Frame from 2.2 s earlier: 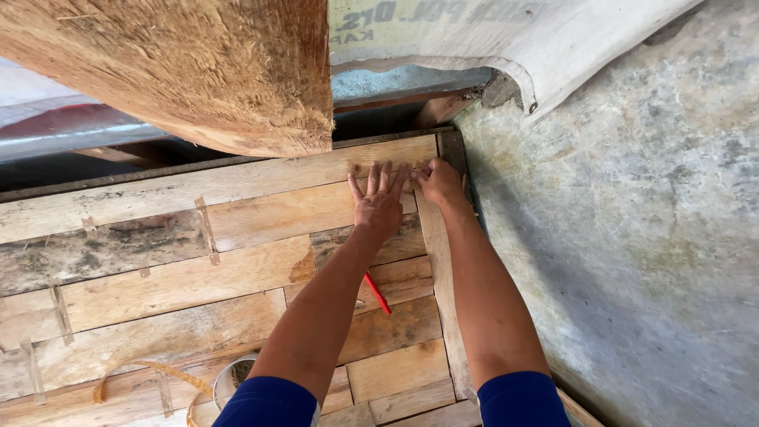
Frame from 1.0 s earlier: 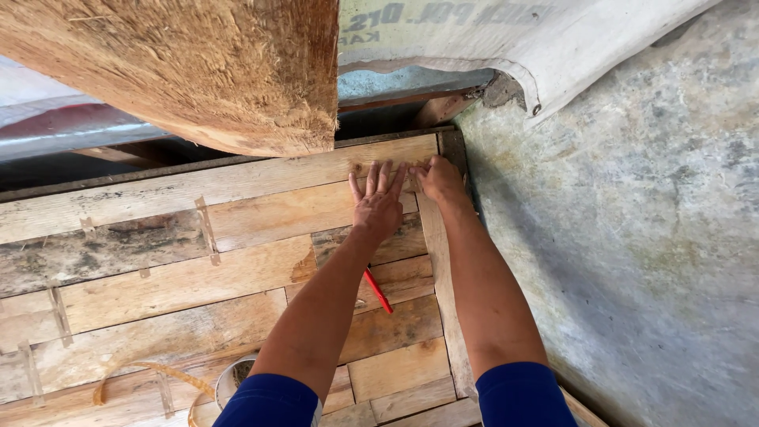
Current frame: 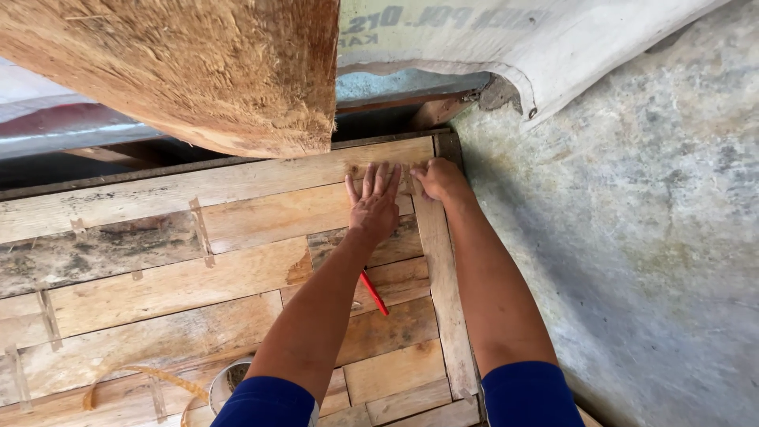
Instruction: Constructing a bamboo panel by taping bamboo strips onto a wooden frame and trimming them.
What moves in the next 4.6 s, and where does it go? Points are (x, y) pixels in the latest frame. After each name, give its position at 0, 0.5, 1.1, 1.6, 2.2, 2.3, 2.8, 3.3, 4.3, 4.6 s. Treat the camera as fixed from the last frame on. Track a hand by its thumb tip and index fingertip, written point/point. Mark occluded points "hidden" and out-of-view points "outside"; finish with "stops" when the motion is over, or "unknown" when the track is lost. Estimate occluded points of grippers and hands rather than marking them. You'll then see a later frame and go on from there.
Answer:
left hand: (391, 206)/(396, 165) (390, 206)/(395, 165) (391, 207)/(396, 165) (392, 206)/(396, 164) (390, 207)/(397, 165) (391, 206)/(397, 165) (393, 206)/(398, 164) (390, 207)/(396, 162) (371, 201)/(385, 174) (333, 226)/(333, 222)
right hand: (410, 171)/(425, 176) (405, 184)/(426, 183) (408, 186)/(426, 182) (408, 193)/(424, 179) (409, 187)/(426, 181) (408, 179)/(426, 180) (406, 169)/(424, 177) (401, 157)/(426, 190) (422, 180)/(430, 177) (421, 194)/(424, 188)

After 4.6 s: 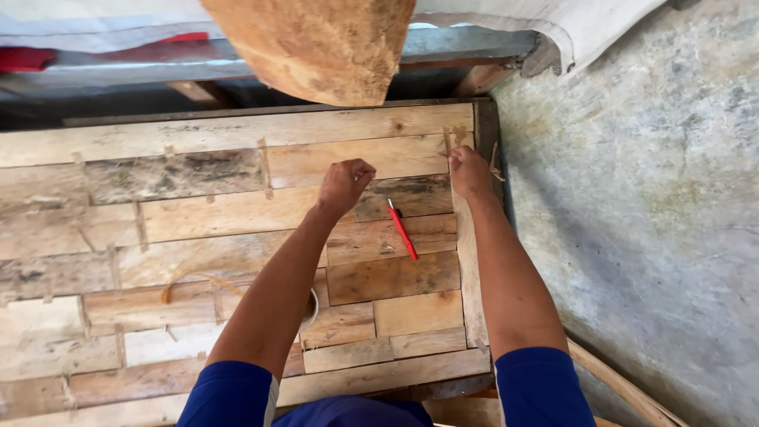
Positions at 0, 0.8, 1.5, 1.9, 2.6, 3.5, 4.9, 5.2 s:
coiled length of brown paper tape: (208, 278) (208, 278) (208, 278) (205, 267) (239, 295) (301, 309) (289, 303) (255, 289)
left hand: (373, 174)/(372, 171) (293, 273)/(294, 280) (259, 343)/(243, 339) (257, 347)/(253, 346) (269, 343)/(273, 334) (273, 327)/(275, 319) (199, 296)/(205, 274) (216, 293)/(192, 271)
right hand: (451, 156)/(455, 152) (363, 266)/(363, 269) (311, 321)/(307, 307) (308, 331)/(305, 318) (274, 327)/(276, 324) (298, 311)/(295, 311) (270, 287)/(268, 280) (259, 295)/(260, 276)

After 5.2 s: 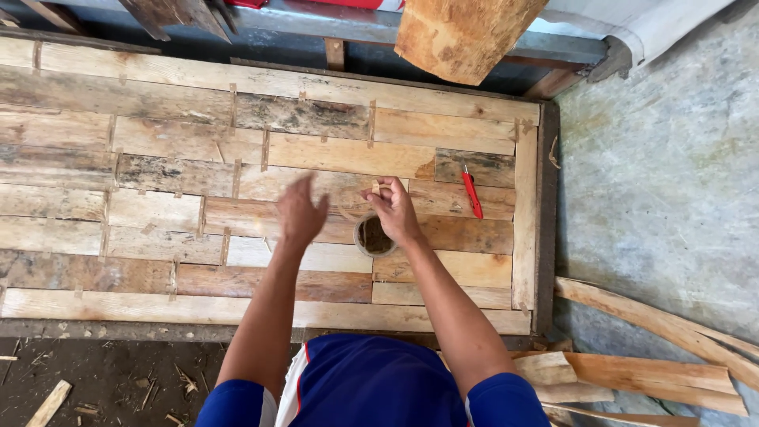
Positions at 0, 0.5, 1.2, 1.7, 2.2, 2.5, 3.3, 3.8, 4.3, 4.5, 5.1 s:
coiled length of brown paper tape: (342, 213) (259, 235) stops
long strip of brown paper tape: hidden (381, 197) (371, 252) (378, 227) (374, 230) (374, 230) (352, 248) (353, 253) (354, 259) (354, 259) (408, 265)
left hand: (326, 195)/(311, 173) (384, 217)/(389, 227) (382, 219)/(378, 224) (374, 233)/(370, 245) (373, 233)/(366, 237) (370, 233)/(364, 237) (345, 254)/(342, 263) (343, 264)/(340, 273) (346, 271)/(343, 279) (346, 272)/(343, 280) (405, 273)/(405, 275)
right hand: (370, 194)/(373, 181) (380, 193)/(378, 183) (383, 214)/(382, 221) (387, 219)/(396, 224) (375, 227)/(392, 220) (375, 228)/(392, 226) (375, 224)/(389, 223) (385, 219)/(392, 221) (385, 232)/(388, 226) (379, 231)/(382, 229) (428, 208)/(430, 207)

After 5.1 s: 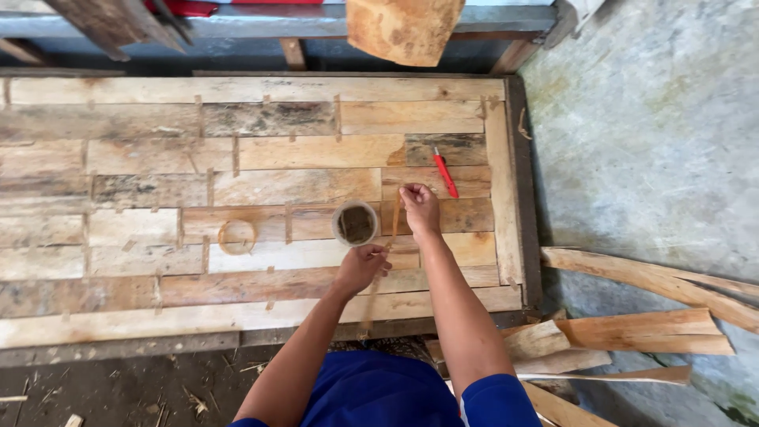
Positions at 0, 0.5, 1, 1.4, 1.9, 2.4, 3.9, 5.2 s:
long strip of brown paper tape: (388, 247) (460, 211) (471, 200) (469, 200) (482, 197) (493, 184) (492, 160) (493, 158)
left hand: (384, 254)/(386, 256) (452, 197)/(440, 191) (464, 163)/(458, 160) (459, 158)/(456, 160) (466, 147)/(460, 147) (471, 125)/(482, 104) (469, 126)/(480, 105) (466, 133)/(487, 110)
right hand: (402, 188)/(404, 188) (466, 168)/(475, 160) (468, 166)/(475, 157) (466, 165)/(464, 164) (472, 161)/(470, 163) (497, 147)/(493, 149) (485, 133)/(489, 132) (484, 129)/(495, 128)

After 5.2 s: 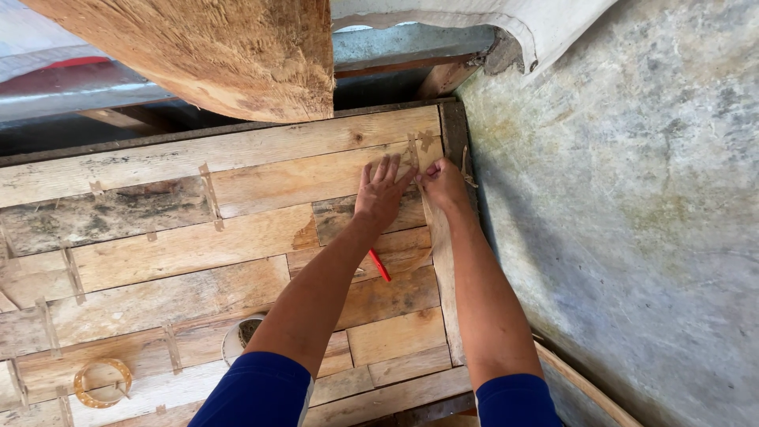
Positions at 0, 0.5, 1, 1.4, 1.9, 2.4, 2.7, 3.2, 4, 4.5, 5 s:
left hand: (392, 195)/(414, 164) (390, 194)/(415, 163) (390, 195)/(414, 161) (386, 195)/(414, 163) (406, 197)/(415, 162) (402, 193)/(416, 160) (406, 197)/(416, 160) (403, 197)/(418, 162) (419, 170)/(416, 163) (420, 185)/(416, 161) (424, 197)/(417, 159)
right hand: (417, 177)/(430, 174) (417, 176)/(427, 178) (417, 177)/(424, 179) (426, 197)/(432, 198) (431, 218)/(437, 215) (428, 226)/(434, 223) (429, 224)/(434, 224) stops

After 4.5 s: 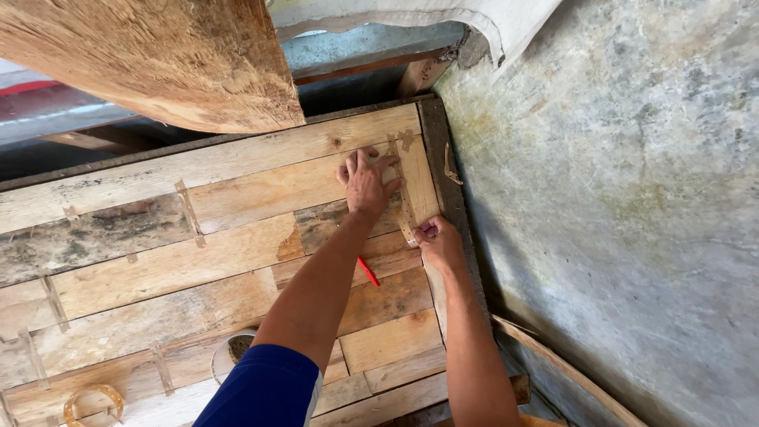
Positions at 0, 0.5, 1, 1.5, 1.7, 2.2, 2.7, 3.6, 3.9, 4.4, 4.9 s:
left hand: (401, 184)/(396, 160) (407, 197)/(396, 158) (401, 200)/(395, 160) (390, 190)/(392, 154) (390, 190)/(393, 154) (383, 188)/(400, 166) (393, 199)/(399, 163) stops
right hand: (414, 230)/(421, 231) (413, 228)/(420, 229) (418, 212)/(423, 214) (402, 192)/(419, 191) (402, 187)/(420, 189) (401, 183)/(419, 183) (399, 182)/(419, 184) (405, 199)/(421, 184) (405, 195)/(422, 176) (409, 201)/(422, 183) (404, 195)/(423, 176)

